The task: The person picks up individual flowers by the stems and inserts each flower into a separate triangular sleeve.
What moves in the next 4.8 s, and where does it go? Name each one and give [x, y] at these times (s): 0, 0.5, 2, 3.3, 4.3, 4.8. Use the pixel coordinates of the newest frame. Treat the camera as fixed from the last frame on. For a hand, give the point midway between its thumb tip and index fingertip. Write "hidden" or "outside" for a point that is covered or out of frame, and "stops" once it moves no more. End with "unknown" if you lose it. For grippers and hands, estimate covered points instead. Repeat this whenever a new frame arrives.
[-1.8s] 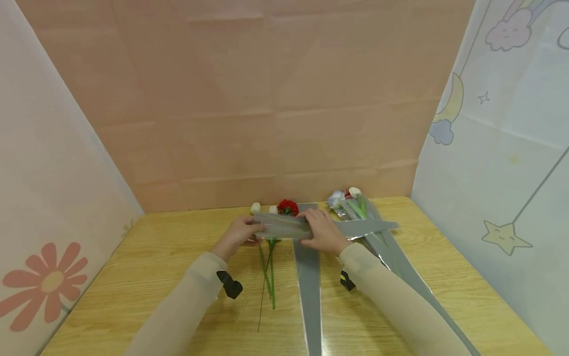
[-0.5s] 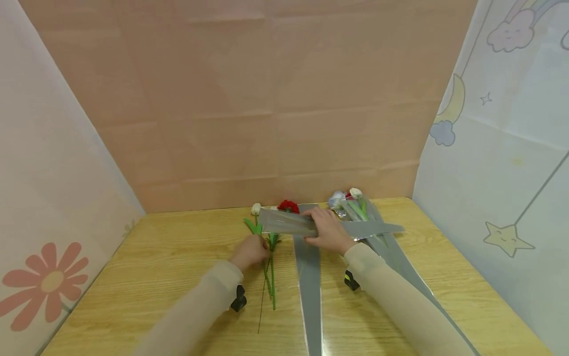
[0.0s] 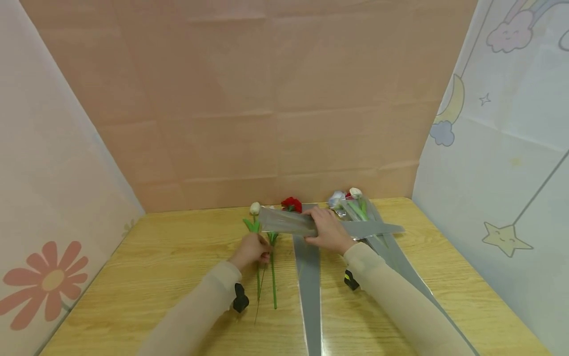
red carnation with leafy stem: [274, 238] [253, 194] [213, 202] [234, 202] [234, 207] [234, 209]
left hand: [275, 253] [254, 216] [246, 208] [267, 218] stops

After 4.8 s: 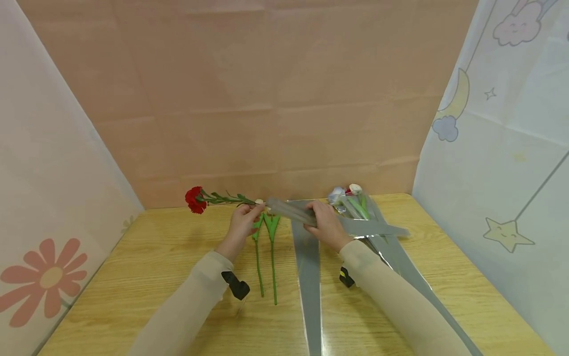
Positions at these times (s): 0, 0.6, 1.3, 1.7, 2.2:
red carnation with leafy stem: [236, 200] [237, 207] [226, 202] [227, 191] [237, 189]

